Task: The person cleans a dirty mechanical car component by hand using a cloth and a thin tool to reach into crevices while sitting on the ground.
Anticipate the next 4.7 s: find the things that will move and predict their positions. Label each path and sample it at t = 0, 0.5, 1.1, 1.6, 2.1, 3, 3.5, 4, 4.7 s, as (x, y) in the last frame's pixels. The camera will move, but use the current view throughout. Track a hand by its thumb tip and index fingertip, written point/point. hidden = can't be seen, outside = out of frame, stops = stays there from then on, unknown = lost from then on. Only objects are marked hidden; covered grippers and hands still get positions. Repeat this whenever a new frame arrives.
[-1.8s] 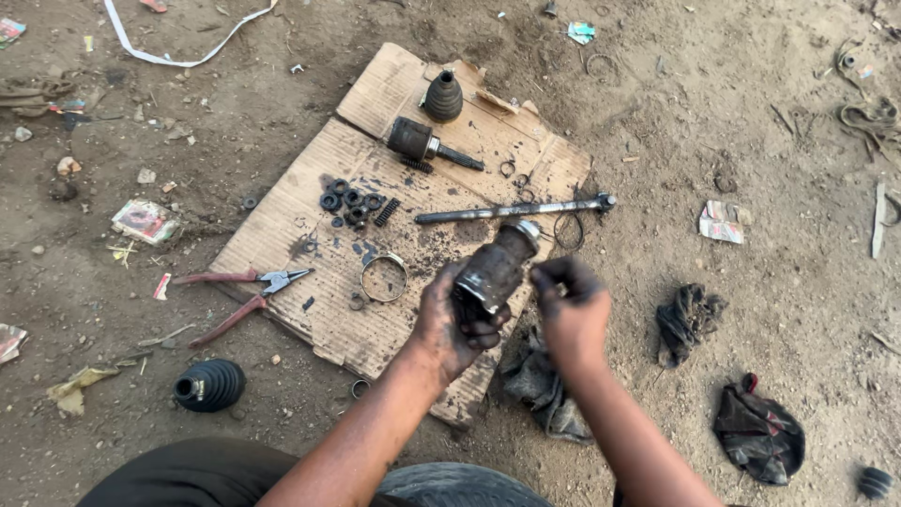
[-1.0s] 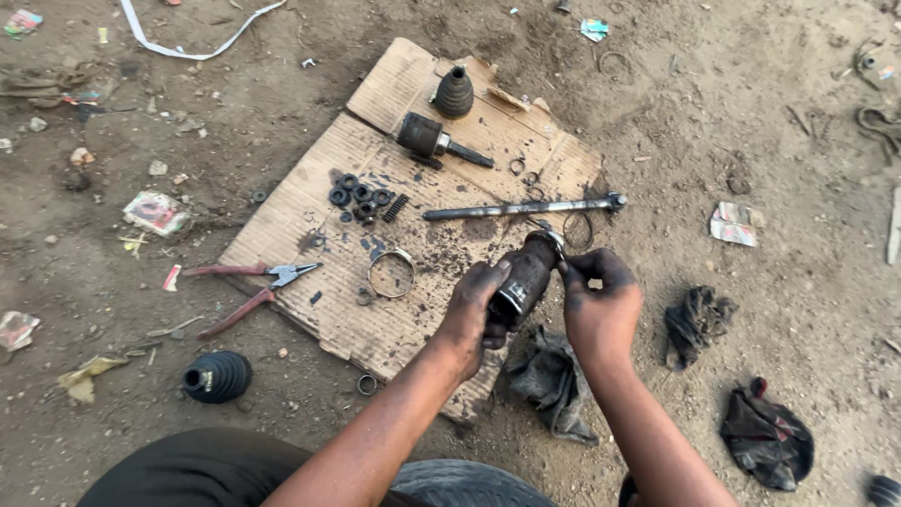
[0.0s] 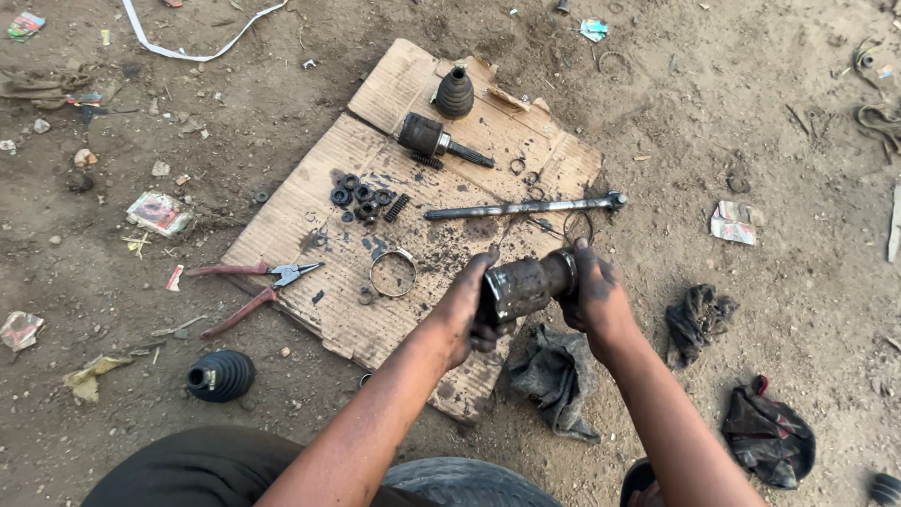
dark metal CV joint housing: (529, 284) (527, 281) (492, 257) (505, 259) (494, 276) (501, 254) (501, 257) (514, 254) (493, 252)
left hand: (488, 253)/(517, 292) (521, 263)/(510, 272) (494, 248)/(474, 248) (520, 265)/(474, 251) (522, 296)/(471, 257) (480, 241)/(490, 253) (480, 246)/(492, 255) (489, 248)/(504, 248) (461, 240)/(490, 260)
right hand: (584, 242)/(560, 268) (587, 252)/(561, 292) (540, 281)/(540, 272) (545, 280)/(551, 276) (575, 274)/(572, 260) (542, 269)/(543, 268) (533, 283)/(531, 277) (543, 280)/(540, 276) (615, 247)/(613, 238)

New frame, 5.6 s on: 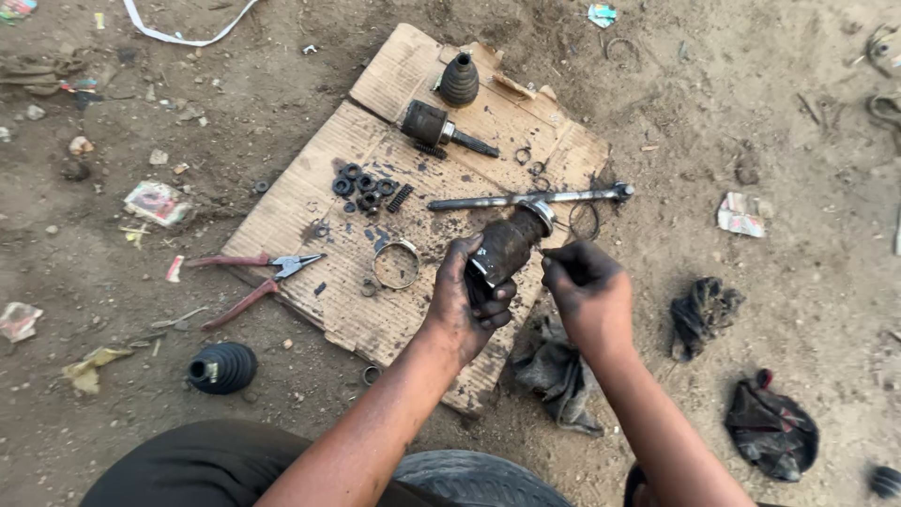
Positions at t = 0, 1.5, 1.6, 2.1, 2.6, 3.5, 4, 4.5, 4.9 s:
dark metal CV joint housing: (508, 244) (514, 247) (521, 249) (515, 250) (512, 254) (516, 252) (523, 256) (522, 241) (520, 243)
left hand: (471, 230)/(492, 257) (479, 240)/(508, 264) (483, 239)/(512, 264) (477, 249)/(508, 262) (478, 248)/(506, 261) (483, 243)/(507, 273) (501, 246)/(506, 252) (494, 236)/(502, 239) (496, 237)/(511, 240)
right hand: (539, 272)/(537, 269) (520, 279)/(525, 282) (526, 274)/(531, 276) (524, 282)/(529, 279) (522, 274)/(524, 270) (531, 261)/(534, 266) (542, 271)/(544, 268) (535, 287)/(528, 265) (533, 280)/(532, 266)

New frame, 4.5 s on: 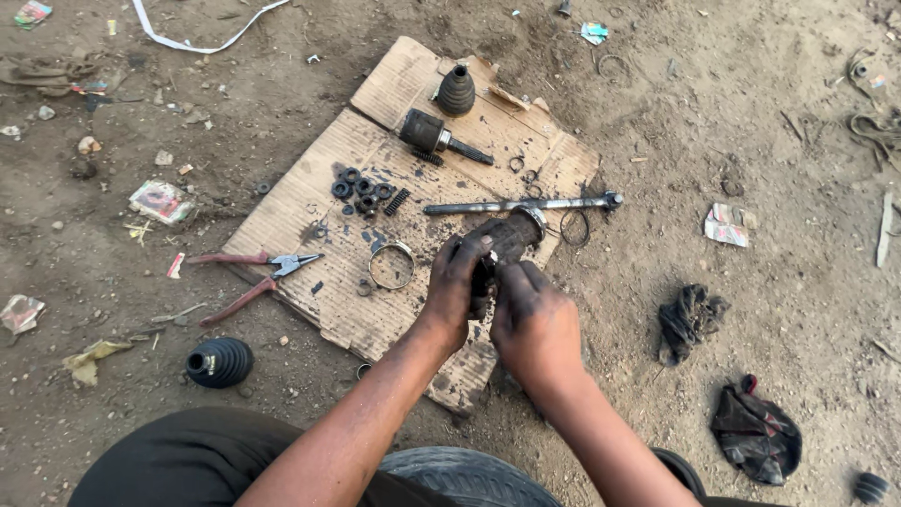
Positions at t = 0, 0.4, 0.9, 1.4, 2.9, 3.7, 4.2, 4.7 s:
dark metal CV joint housing: (507, 242) (505, 244) (507, 245) (508, 242) (504, 243) (507, 240) (505, 238) (491, 225)
left hand: (479, 236)/(488, 241) (481, 237)/(496, 241) (485, 237)/(492, 244) (482, 236)/(491, 240) (471, 235)/(496, 257) (455, 240)/(498, 254) (457, 230)/(498, 246) (448, 214)/(485, 235)
right hand: (517, 284)/(510, 263) (516, 278)/(515, 265) (520, 276)/(517, 260) (527, 282)/(523, 266) (517, 279)/(514, 263) (517, 290)/(502, 247) (521, 285)/(508, 243) (570, 239)/(563, 221)

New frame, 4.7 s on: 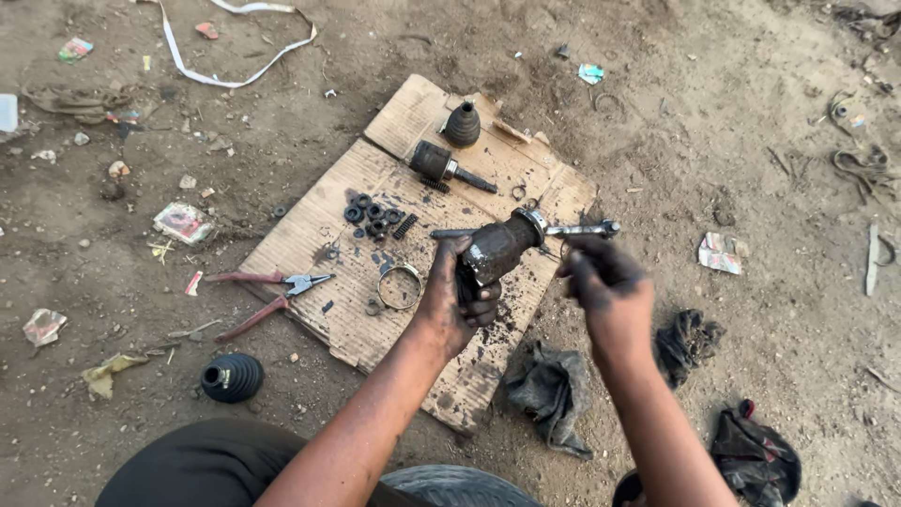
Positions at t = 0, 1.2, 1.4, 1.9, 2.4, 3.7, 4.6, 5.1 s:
dark metal CV joint housing: (501, 246) (441, 236) (438, 232) (492, 248) (510, 248) (480, 273) (456, 269) (459, 274)
thin green-handled tool: (563, 241) hidden hidden hidden hidden (499, 317) (560, 314) (543, 309)
left hand: (462, 234)/(495, 255) (414, 224)/(435, 244) (413, 221)/(445, 241) (461, 264)/(488, 243) (507, 268)/(516, 239) (459, 259)/(485, 253) (443, 250)/(455, 251) (448, 252)/(454, 254)
right hand: (574, 262)/(568, 244) (505, 228)/(511, 226) (490, 203)/(458, 182) (547, 265)/(529, 242) (548, 264)/(533, 228) (510, 318)/(512, 317) (569, 307)/(564, 279) (581, 341)/(588, 337)

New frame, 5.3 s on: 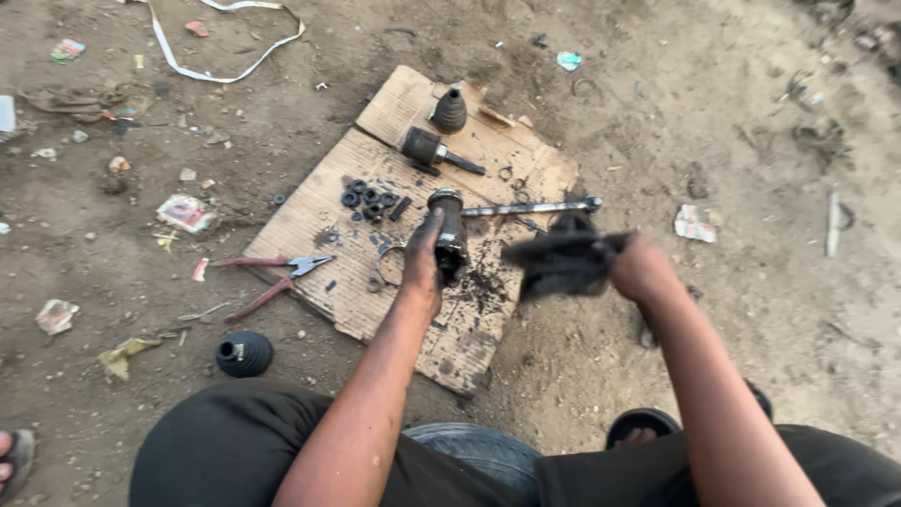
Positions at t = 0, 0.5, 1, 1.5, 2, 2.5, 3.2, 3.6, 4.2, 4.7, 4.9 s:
dark metal CV joint housing: (448, 235) (455, 234) (497, 237) (512, 242) (509, 229) (516, 240) (508, 219) (557, 231) (520, 202) (509, 205) (511, 219)
greasy gray cloth: (563, 262) (599, 311) (645, 284) (598, 309) (609, 273) (636, 268) (641, 284) (649, 306) (671, 345) (669, 319) hidden
left hand: (439, 209)/(451, 220) (449, 211)/(457, 217) (489, 228)/(504, 221) (530, 244)/(506, 232) (500, 219)/(512, 217) (510, 230)/(527, 220) (506, 213)/(517, 196) (550, 220)/(567, 202) (510, 202)/(518, 182) (507, 204)/(509, 185) (493, 198)/(523, 211)
right hand: (606, 255)/(606, 249) (645, 223)/(668, 233) (562, 216)/(563, 209) (543, 244)/(534, 237) (610, 221)/(595, 223) (650, 198)/(623, 203) (633, 227)/(608, 239) (589, 256)/(574, 228) (608, 218)/(611, 199) (619, 199)/(610, 187) (566, 242)/(564, 238)

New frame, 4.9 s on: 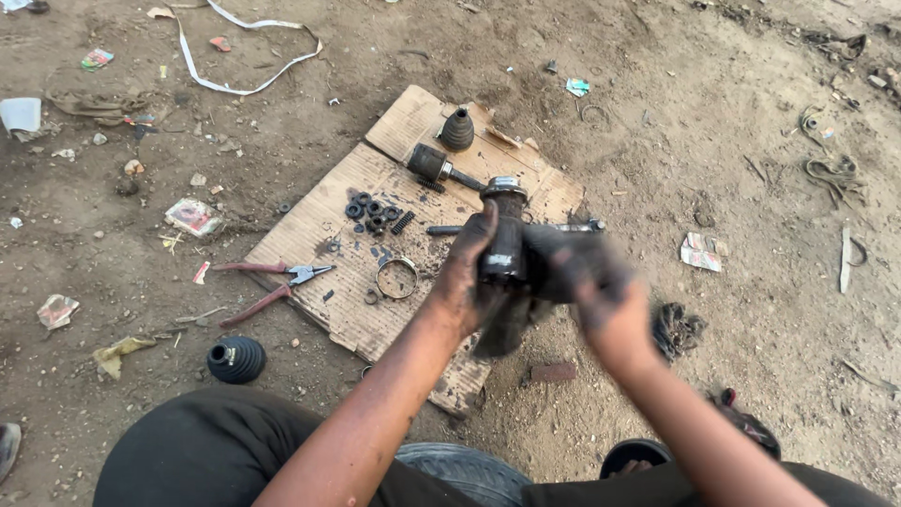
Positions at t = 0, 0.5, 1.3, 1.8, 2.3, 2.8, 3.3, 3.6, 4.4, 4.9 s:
dark metal CV joint housing: (504, 234) (485, 249) (474, 253) (489, 252) (498, 234) (511, 236) (515, 232) (498, 235) (493, 248) (478, 252)
greasy gray cloth: (536, 282) (516, 265) (513, 274) (525, 276) (589, 289) (543, 276) (558, 244) (551, 272) (515, 306) (511, 309)
left hand: (485, 211)/(518, 228) (496, 240)/(483, 238) (479, 234)/(489, 236) (497, 237)/(509, 242) (483, 220)/(519, 227) (489, 222)/(530, 224) (519, 235)/(511, 209) (504, 226)/(483, 196) (515, 233)/(519, 241) (496, 236)/(500, 244)
right hand: (559, 260)/(559, 256) (509, 285)/(493, 278) (510, 305)/(506, 304) (519, 314)/(519, 294) (686, 252)/(652, 265) (543, 275)/(542, 238) (569, 248)/(552, 220) (601, 258)/(559, 248) (505, 283)/(524, 251) (507, 290)/(513, 254)

